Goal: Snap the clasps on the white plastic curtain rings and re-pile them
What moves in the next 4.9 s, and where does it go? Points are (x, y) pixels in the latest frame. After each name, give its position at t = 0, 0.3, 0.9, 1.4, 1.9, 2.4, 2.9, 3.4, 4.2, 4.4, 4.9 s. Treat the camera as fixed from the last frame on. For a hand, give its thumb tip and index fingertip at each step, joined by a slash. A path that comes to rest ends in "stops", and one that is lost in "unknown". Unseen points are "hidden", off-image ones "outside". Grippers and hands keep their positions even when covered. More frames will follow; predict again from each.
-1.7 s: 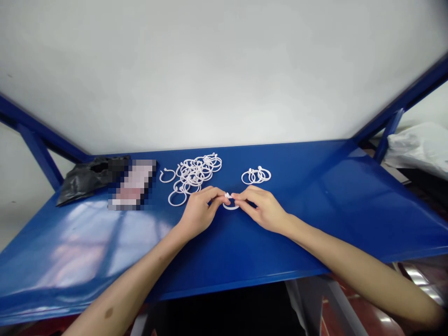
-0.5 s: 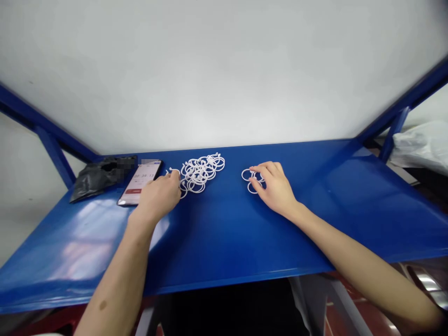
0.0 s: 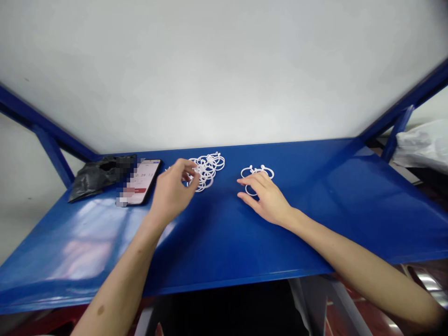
white plastic curtain ring: (189, 177) (236, 199) (234, 197) (234, 202) (235, 196) (237, 200) (262, 175) hidden hidden hidden (259, 174)
white plastic curtain ring: hidden hidden hidden hidden hidden hidden hidden (206, 182) (234, 192) (235, 191) (235, 200)
white plastic curtain ring: hidden hidden hidden hidden hidden hidden hidden (212, 179) (230, 182) stops
left hand: (196, 175)/(195, 168) (232, 197)/(231, 191) (230, 195)/(233, 196) (229, 198)/(233, 203) (232, 196)/(233, 197) (235, 199)/(236, 199) (210, 179)/(210, 169) (213, 185)/(212, 184) (232, 199)/(234, 201) (234, 201)/(237, 199) (232, 195)/(233, 202)
right hand: (240, 194)/(237, 183) (238, 198)/(234, 188) (241, 196)/(233, 194) (244, 203)/(232, 203) (241, 197)/(233, 195) (241, 197)/(233, 194) (261, 168)/(258, 167) (249, 182)/(245, 176) (242, 191)/(238, 184) (243, 189)/(239, 183) (242, 199)/(236, 197)

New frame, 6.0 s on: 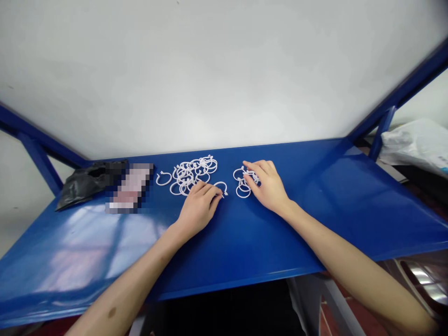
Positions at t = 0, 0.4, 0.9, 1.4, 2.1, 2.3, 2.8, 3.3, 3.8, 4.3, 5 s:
white plastic curtain ring: (220, 189) (227, 193) (226, 201) (229, 196) (245, 178) hidden hidden hidden hidden hidden hidden
white plastic curtain ring: hidden hidden hidden hidden (210, 182) (224, 194) (226, 198) (225, 206) (244, 183) hidden hidden
white plastic curtain ring: hidden hidden hidden hidden hidden hidden hidden hidden hidden (186, 180) (226, 194)
white plastic curtain ring: hidden hidden hidden hidden hidden hidden hidden hidden hidden (195, 187) (229, 209)
left hand: (220, 195)/(222, 197) (220, 193)/(222, 194) (219, 198)/(221, 201) (219, 194)/(221, 192) (211, 190)/(213, 191) (226, 204)/(226, 205) (219, 191)/(218, 191) (220, 200)/(223, 207) (195, 179)/(193, 175) (183, 174)/(181, 179) (221, 193)/(218, 196)
right hand: (246, 175)/(241, 162) (232, 199)/(224, 190) (231, 201)/(227, 204) (234, 191)/(230, 191) (244, 179)/(239, 177) (230, 201)/(227, 191) (236, 197)/(229, 190) (232, 208)/(230, 212) (241, 181)/(237, 182) (240, 182)/(233, 177) (231, 194)/(225, 189)

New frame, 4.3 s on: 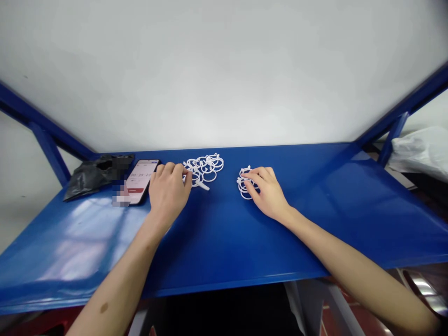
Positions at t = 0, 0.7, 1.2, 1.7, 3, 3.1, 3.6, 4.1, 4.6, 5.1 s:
white plastic curtain ring: (192, 177) (232, 193) (232, 192) (235, 189) (234, 198) (234, 200) (238, 195) (255, 177) hidden hidden
white plastic curtain ring: (201, 185) (235, 208) (230, 206) (230, 202) (210, 186) (210, 186) (211, 186) (211, 187) (227, 193) (232, 194)
left hand: (190, 171)/(187, 176) (227, 192)/(224, 195) (227, 191)/(227, 190) (239, 208)/(226, 192) (228, 193)/(231, 194) (227, 195)/(231, 200) (229, 193)/(229, 189) (214, 191)/(213, 192) (232, 200)/(230, 201) (227, 195)/(228, 187)
right hand: (246, 182)/(240, 176) (238, 194)/(232, 188) (237, 195)/(235, 189) (241, 191)/(239, 185) (239, 198)/(239, 197) (238, 201)/(239, 203) (243, 191)/(242, 192) (249, 171)/(246, 168) (236, 198)/(234, 189) (241, 197)/(240, 197)

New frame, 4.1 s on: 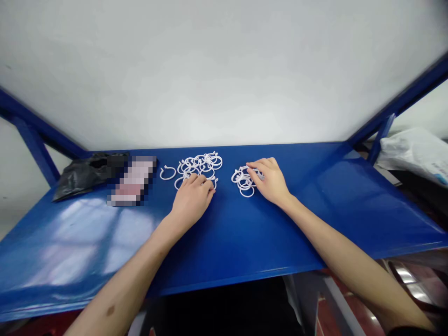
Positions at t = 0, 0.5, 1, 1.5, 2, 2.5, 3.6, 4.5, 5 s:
white plastic curtain ring: (210, 185) (227, 190) (232, 191) (233, 194) (233, 195) (233, 201) (260, 171) hidden hidden
white plastic curtain ring: hidden hidden hidden hidden hidden hidden (207, 175) (234, 194) (234, 200)
left hand: (213, 189)/(212, 191) (232, 198)/(230, 199) (227, 193)/(228, 184) (226, 193)/(229, 193) (228, 192)/(230, 193) (226, 198)/(228, 204) (210, 179)/(212, 177) (229, 191)/(229, 194) (231, 200)/(229, 204)
right hand: (248, 169)/(244, 166) (236, 195)/(234, 186) (241, 194)/(239, 194) (241, 195)/(235, 195) (238, 195)/(234, 191) (237, 203)/(228, 202) (261, 162)/(259, 163) (240, 196)/(230, 186) (240, 201)/(229, 197)

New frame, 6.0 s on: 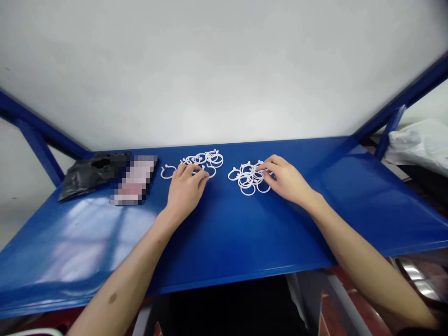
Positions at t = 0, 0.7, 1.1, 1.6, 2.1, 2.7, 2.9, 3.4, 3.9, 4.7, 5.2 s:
white plastic curtain ring: (208, 172) (236, 191) (235, 196) (270, 170) (268, 172) hidden hidden hidden hidden hidden hidden
white plastic curtain ring: hidden hidden hidden hidden (204, 168) (238, 186) (236, 189) (234, 200) (235, 200) (245, 167) hidden
white plastic curtain ring: hidden hidden hidden hidden hidden (217, 159) (217, 159) (217, 159) (217, 159) (217, 159) (230, 168)
left hand: (208, 176)/(209, 176) (230, 188)/(232, 186) (230, 193)/(234, 198) (215, 176)/(216, 165) (214, 173)/(214, 176) (233, 196)/(235, 193) (230, 189)/(230, 186) (228, 195)/(236, 195) (228, 195)/(237, 195) (213, 165)/(214, 164) (213, 177)/(216, 178)
right hand: (265, 172)/(257, 171) (244, 189)/(239, 183) (243, 197)/(233, 195) (271, 164)/(270, 165) (275, 168)/(265, 165) (244, 187)/(242, 177) (242, 191)/(240, 185) (241, 202)/(234, 202) (244, 202)/(233, 202) (243, 161)/(241, 164) (241, 180)/(237, 176)

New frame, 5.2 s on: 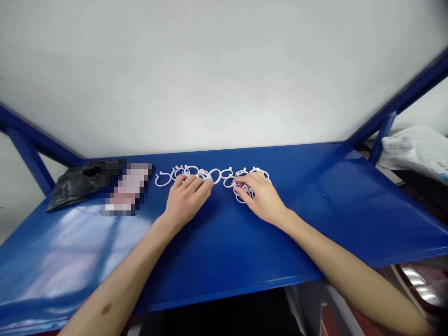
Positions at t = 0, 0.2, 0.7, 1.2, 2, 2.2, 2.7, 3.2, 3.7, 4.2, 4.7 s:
white plastic curtain ring: (214, 176) (221, 181) (229, 189) (229, 192) (226, 197) (225, 199) (236, 194) (243, 172) hidden hidden hidden
white plastic curtain ring: hidden (213, 187) (216, 200) (205, 193) (205, 194) (205, 195) (206, 196) (202, 206) (208, 204) stops
white plastic curtain ring: hidden hidden hidden hidden hidden hidden hidden (204, 189) (206, 189) (222, 198) (225, 197)
left hand: (208, 184)/(212, 185) (213, 192)/(220, 193) (221, 193)/(221, 187) (216, 192)/(219, 185) (222, 190)/(225, 187) (222, 193)/(223, 186) (221, 195)/(222, 183) (204, 192)/(206, 194) (207, 194)/(205, 196) (217, 192)/(216, 195) (221, 202)/(224, 196)
right hand: (237, 188)/(232, 183) (231, 197)/(226, 176) (236, 192)/(232, 181) (240, 192)/(230, 179) (234, 200)/(227, 190) (233, 200)/(226, 195) (241, 188)/(235, 186) (244, 166)/(244, 169) (239, 179)/(238, 178) (227, 201)/(227, 187) (230, 201)/(222, 186)

